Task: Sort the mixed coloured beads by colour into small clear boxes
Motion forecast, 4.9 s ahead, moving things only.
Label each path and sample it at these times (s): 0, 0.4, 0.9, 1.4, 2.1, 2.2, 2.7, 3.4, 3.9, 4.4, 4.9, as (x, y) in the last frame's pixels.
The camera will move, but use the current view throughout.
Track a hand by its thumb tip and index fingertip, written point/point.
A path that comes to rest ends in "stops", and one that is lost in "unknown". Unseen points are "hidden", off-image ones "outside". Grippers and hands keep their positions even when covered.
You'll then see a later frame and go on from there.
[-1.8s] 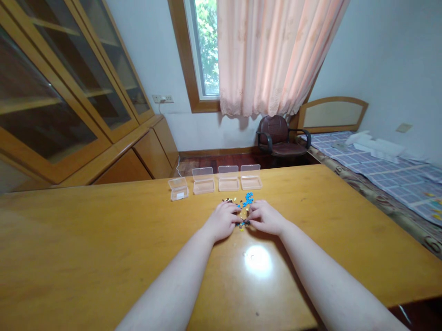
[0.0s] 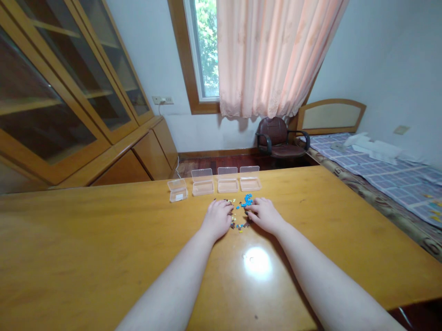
left hand: (228, 216)/(235, 209) (230, 214)/(234, 201) (232, 213)/(236, 203) (225, 210)/(231, 204) (226, 218)/(236, 221) (227, 216)/(235, 218) (233, 221)/(236, 219) (226, 220)/(236, 219) (227, 220)/(238, 214) (227, 225)/(236, 227) (225, 215)/(234, 213)
right hand: (247, 213)/(244, 210) (240, 217)/(239, 203) (242, 219)/(239, 208) (249, 211)/(246, 202) (242, 232)/(235, 223) (241, 236)/(234, 225) (242, 230)/(237, 223) (241, 234)/(234, 223) (242, 223)/(241, 218) (246, 218)/(243, 216) (245, 221)/(241, 214)

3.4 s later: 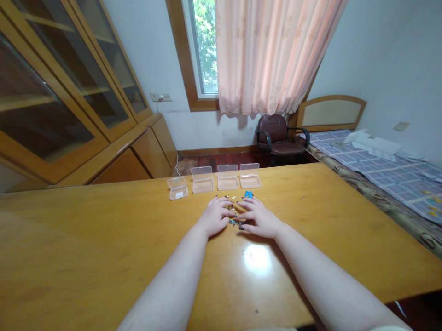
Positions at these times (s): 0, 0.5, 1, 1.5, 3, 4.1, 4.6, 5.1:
left hand: (226, 217)/(236, 216) (227, 217)/(238, 211) (227, 222)/(236, 224) (225, 213)/(234, 211) (229, 215)/(238, 211) (229, 215)/(238, 207) stops
right hand: (241, 231)/(234, 220) (242, 220)/(240, 215) (246, 215)/(243, 213) (245, 218)/(241, 211) (247, 220)/(242, 211) (247, 220)/(241, 211) (245, 224)/(240, 214) (245, 220)/(241, 205)

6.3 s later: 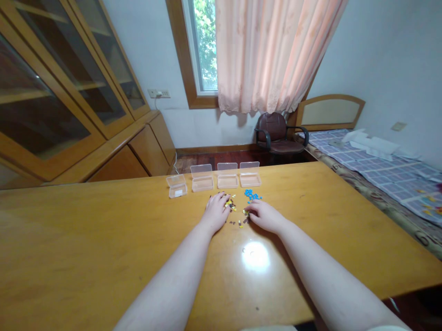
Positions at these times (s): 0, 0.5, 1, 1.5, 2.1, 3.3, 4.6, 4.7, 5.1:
yellow and brown beads: (237, 211) (232, 207) (233, 209) (232, 201) (225, 202) (231, 212) stops
left hand: (229, 205)/(230, 197) (230, 206)/(230, 195) (228, 204)/(228, 193) (228, 203)/(230, 194) (222, 198)/(223, 188) (224, 197)/(225, 191) stops
right hand: (252, 214)/(245, 213) (231, 234)/(232, 207) (232, 232)/(235, 205) (226, 239)/(227, 207) (219, 214)/(222, 198) (246, 203)/(249, 190) unknown

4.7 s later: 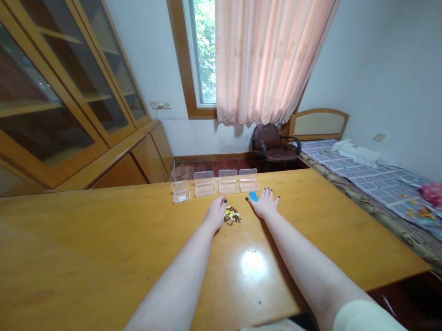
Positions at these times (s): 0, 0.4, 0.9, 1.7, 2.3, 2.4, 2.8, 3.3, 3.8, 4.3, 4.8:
left hand: (225, 201)/(226, 196) (225, 202)/(226, 196) (225, 202)/(227, 196) (219, 197)/(224, 196) (219, 197)/(223, 198) (219, 197)/(223, 198) (218, 199)/(222, 197) (218, 209)/(227, 207) (217, 209)/(226, 207) stops
right hand: (248, 197)/(265, 189) (248, 197)/(260, 185) (244, 201)/(246, 190) (228, 213)/(227, 196) (225, 206)/(224, 192) (225, 206)/(224, 192) (240, 200)/(236, 192) (238, 212)/(232, 210) (235, 209)/(231, 203) (234, 209)/(230, 206) (234, 211)/(230, 210)

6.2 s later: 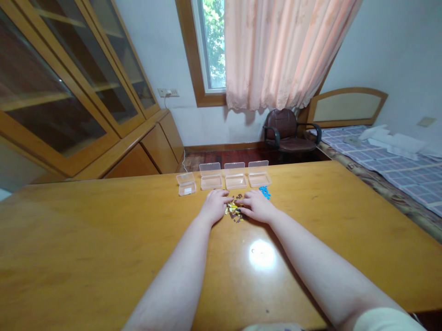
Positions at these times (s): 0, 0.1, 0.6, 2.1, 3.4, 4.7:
left hand: (226, 202)/(234, 200) (226, 203)/(234, 198) (228, 203)/(237, 203) (230, 206)/(241, 207) (234, 210)/(242, 208) (233, 211)/(239, 217)
right hand: (239, 210)/(236, 204) (238, 212)/(235, 206) (246, 202)/(248, 208) (247, 205)/(250, 205) (246, 205)/(253, 212) (244, 206)/(253, 214)

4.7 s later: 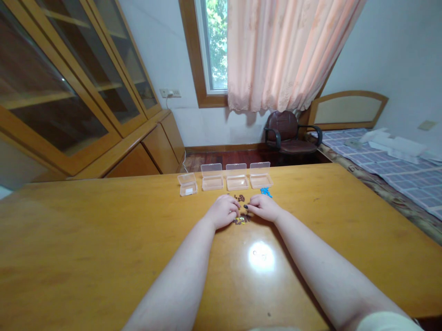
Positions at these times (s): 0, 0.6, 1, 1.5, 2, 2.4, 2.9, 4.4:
left hand: (235, 212)/(240, 218) (234, 210)/(242, 207) (232, 205)/(240, 202) (235, 211)/(244, 216) (233, 207)/(241, 203) (234, 206)/(242, 202) (234, 206)/(241, 206) (234, 210)/(242, 208)
right hand: (245, 207)/(254, 215) (246, 204)/(254, 213) (244, 212)/(250, 218) (249, 198)/(250, 206) (246, 203)/(254, 212) (245, 214)/(252, 221) (245, 213)/(253, 221) (247, 203)/(252, 213)

